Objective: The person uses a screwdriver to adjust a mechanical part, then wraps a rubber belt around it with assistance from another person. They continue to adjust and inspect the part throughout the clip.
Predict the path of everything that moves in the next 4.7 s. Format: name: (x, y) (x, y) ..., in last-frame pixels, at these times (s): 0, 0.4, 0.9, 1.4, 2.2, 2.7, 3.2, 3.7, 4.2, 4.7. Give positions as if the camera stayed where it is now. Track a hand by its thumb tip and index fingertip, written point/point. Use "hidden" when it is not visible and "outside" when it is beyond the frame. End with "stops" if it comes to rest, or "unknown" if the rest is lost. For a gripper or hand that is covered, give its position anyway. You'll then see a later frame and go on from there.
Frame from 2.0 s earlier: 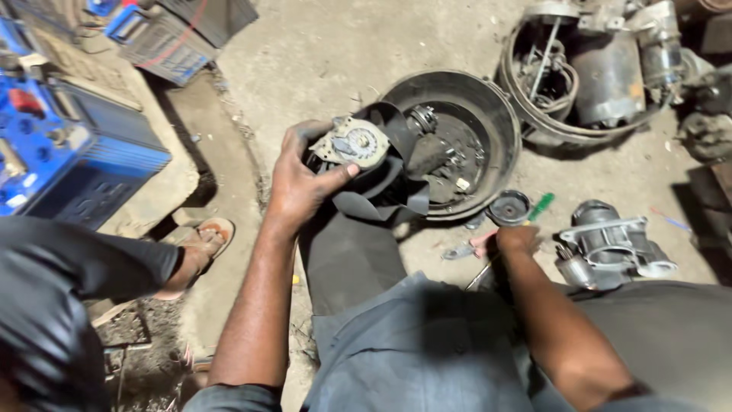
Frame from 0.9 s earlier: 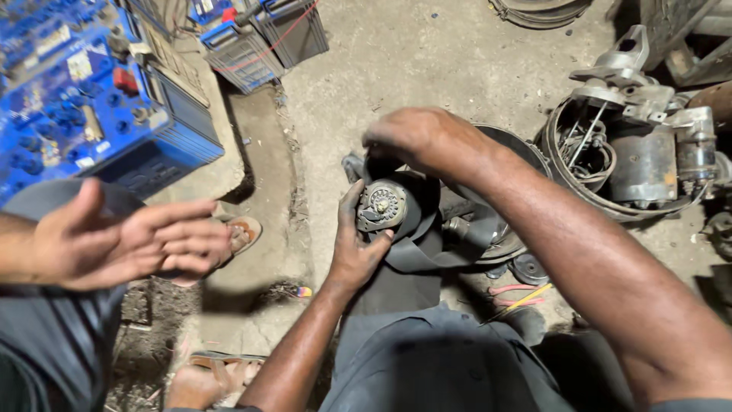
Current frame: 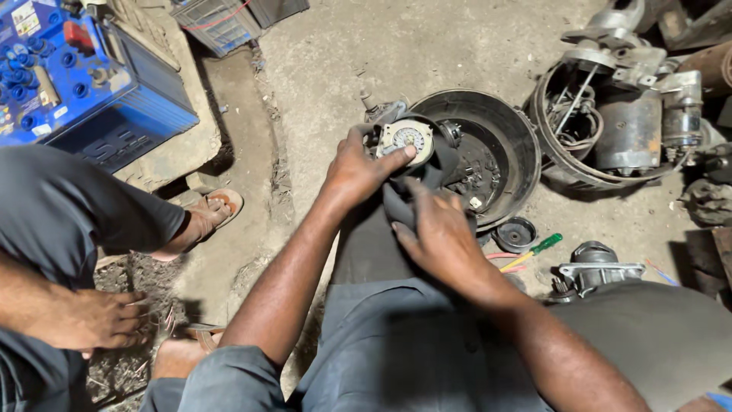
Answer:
round metal belt retractor with toothed wheel: (405, 142) (365, 133) (367, 161) (391, 168) (385, 115) (395, 97) (405, 107) (399, 97) (406, 105) (399, 103)
dark grey belt strap: (409, 197) (383, 190) (434, 110) (447, 106) (407, 110) (400, 158) (407, 163) (398, 162) (403, 164) (424, 113)
left hand: (408, 151)/(368, 127) (336, 123)/(362, 121) (357, 170)/(367, 132) (380, 142)/(402, 144) (374, 89)/(394, 94) (383, 64)/(401, 78) (403, 68)/(408, 83) (390, 69)/(402, 85) (400, 74)/(402, 84) (382, 79)/(401, 88)
right hand: (395, 227)/(409, 175) (416, 192)/(449, 150) (460, 103)/(466, 86) outside (412, 150)/(405, 133) (391, 140)/(411, 124) (405, 156)/(419, 148) (395, 131)/(409, 131) (408, 159)/(426, 155) (404, 144)/(411, 148)

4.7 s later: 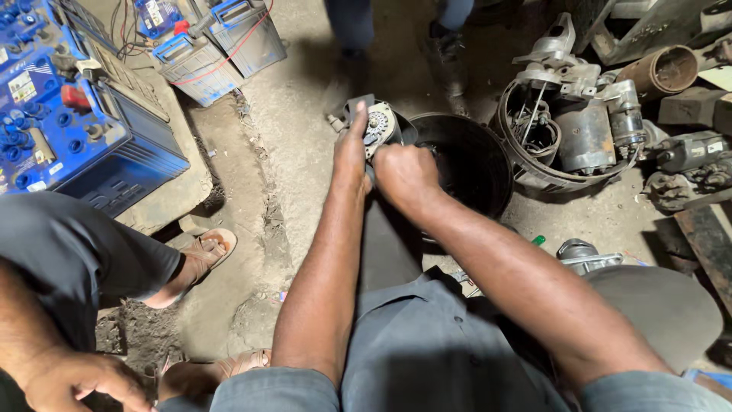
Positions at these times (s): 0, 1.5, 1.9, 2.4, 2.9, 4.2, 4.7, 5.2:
round metal belt retractor with toothed wheel: (377, 126) (376, 155) (371, 179) (364, 183) (379, 197) (366, 193) stops
dark grey belt strap: (400, 133) (357, 123) (379, 152) (357, 101) (378, 103) (436, 88) (434, 97) (438, 103)
left hand: (359, 105)/(377, 113) (344, 137)/(360, 124) (349, 138)/(341, 162) (336, 77)/(316, 9) (346, 61)/(356, 22) (412, 73)/(417, 54) (408, 58)/(417, 36) (409, 77)/(411, 58)
right hand: (386, 162)/(392, 165) (394, 191)/(394, 180) (408, 213)/(397, 202) (396, 203)/(401, 202) (402, 217)/(410, 214) (396, 208)/(400, 204) stops

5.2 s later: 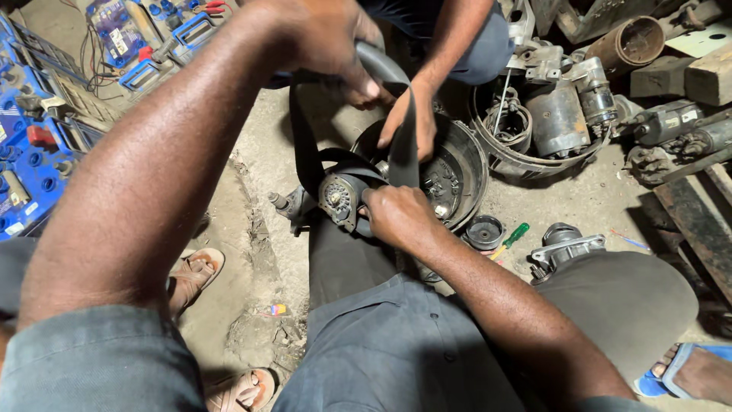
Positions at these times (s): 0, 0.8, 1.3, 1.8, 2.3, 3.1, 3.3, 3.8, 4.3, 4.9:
round metal belt retractor with toothed wheel: (340, 198) (341, 190) (346, 170) (340, 165) (326, 123) (354, 121) (356, 128) (336, 122) (357, 121) (345, 118)
dark grey belt strap: (397, 103) (401, 92) (436, 119) (377, 211) (357, 123) (376, 124) (381, 127) (365, 90) (372, 95) (366, 94)
left hand: (363, 81)/(365, 61) (353, 49)/(356, 29) (300, 163)/(306, 194) (325, 155)/(352, 154) (293, 106)/(333, 105) (315, 99)/(325, 110) (315, 105)/(328, 107) (305, 107)/(333, 108) (325, 105)/(336, 126) (323, 106)/(345, 108)
right hand: (371, 209)/(377, 206) (368, 199)/(371, 187) (371, 186)/(374, 182) (366, 199)/(360, 189) (344, 158)/(349, 154) (363, 159)/(372, 159) (362, 167)/(370, 165) (343, 154)/(361, 153) (360, 161)/(373, 158) (344, 150)/(362, 153)

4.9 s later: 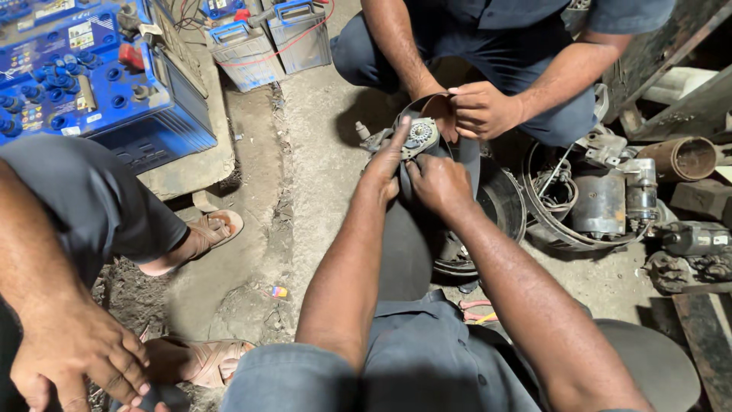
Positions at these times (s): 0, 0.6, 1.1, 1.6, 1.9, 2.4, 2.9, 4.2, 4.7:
round metal belt retractor with toothed wheel: (419, 135) (422, 135) (417, 139) (419, 157) (409, 156) (421, 173) (428, 186) (425, 204) (425, 209)
dark grey belt strap: (446, 120) (448, 131) (452, 140) (461, 152) (424, 182) (446, 182) (452, 186) (448, 197) (448, 193)
left hand: (404, 118)/(418, 126) (413, 126)/(407, 139) (404, 131)/(395, 145) (402, 135)/(409, 145) (394, 152)/(406, 149) (406, 164)/(414, 157) (432, 189)/(415, 172) (423, 204)/(417, 182) (412, 200)/(413, 189)
right hand: (409, 164)/(422, 171) (410, 158)/(425, 166) (409, 161)/(422, 170) (397, 185)/(410, 191) (440, 201)/(437, 186) (442, 197)/(454, 168) (418, 216)/(442, 178) (414, 232)/(429, 201) (413, 239)/(426, 203)

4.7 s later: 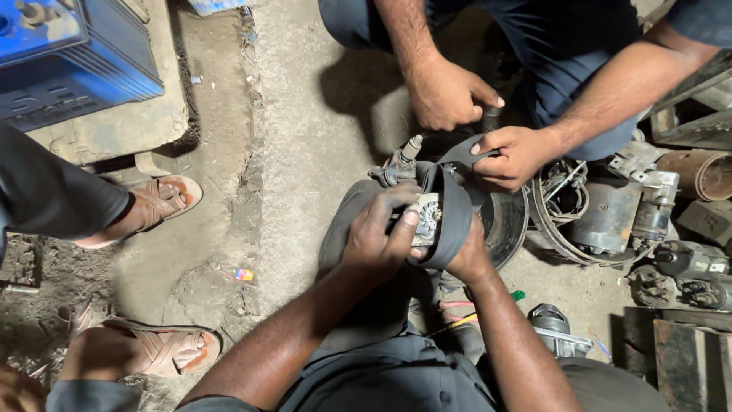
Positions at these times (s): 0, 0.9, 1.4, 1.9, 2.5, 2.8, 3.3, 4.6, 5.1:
round metal belt retractor with toothed wheel: (423, 221) (424, 225) (421, 217) (434, 225) (426, 229) (427, 223) (427, 236) (423, 228) (423, 214)
dark grey belt strap: (454, 206) (453, 213) (451, 209) (467, 215) (462, 216) (461, 214) (459, 227) (457, 220) (453, 205)
left hand: (411, 215)/(413, 199) (435, 233)/(414, 224) (436, 227)/(408, 219) (450, 296)/(433, 193) (417, 239)/(422, 200) (413, 225)/(417, 188) (407, 223)/(414, 201) (406, 232)/(409, 218) (402, 212)/(400, 195)
right hand: (405, 252)/(424, 205) (409, 247)/(422, 222) (406, 247)/(423, 210) (427, 261)/(436, 202) (410, 257)/(427, 213) (407, 253)/(424, 199) (406, 266)/(421, 236) (410, 249)/(419, 223) (413, 250)/(418, 192)

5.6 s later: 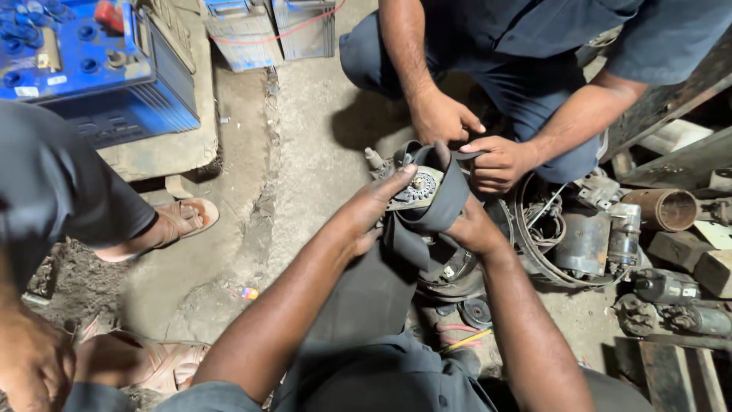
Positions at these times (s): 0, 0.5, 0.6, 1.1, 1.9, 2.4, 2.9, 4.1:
round metal belt retractor with toothed wheel: (417, 188) (413, 157) (409, 155) (402, 148) (420, 150) (420, 149) (422, 163) (406, 222)
dark grey belt strap: (447, 198) (434, 161) (427, 157) (422, 167) (452, 166) (450, 163) (449, 174) (431, 184)
left hand: (407, 167)/(426, 177) (400, 144)/(406, 130) (390, 141)/(409, 134) (382, 127)/(408, 136) (410, 132)/(415, 135) (410, 130)/(415, 134) (408, 144)/(409, 138) (389, 217)/(375, 193)
right hand: (426, 219)/(423, 178) (428, 183)/(433, 170) (428, 172)/(426, 167) (430, 167)/(425, 171) (436, 174)/(425, 173) (439, 172)/(425, 174) (459, 182)/(447, 183) (436, 240)/(445, 204)

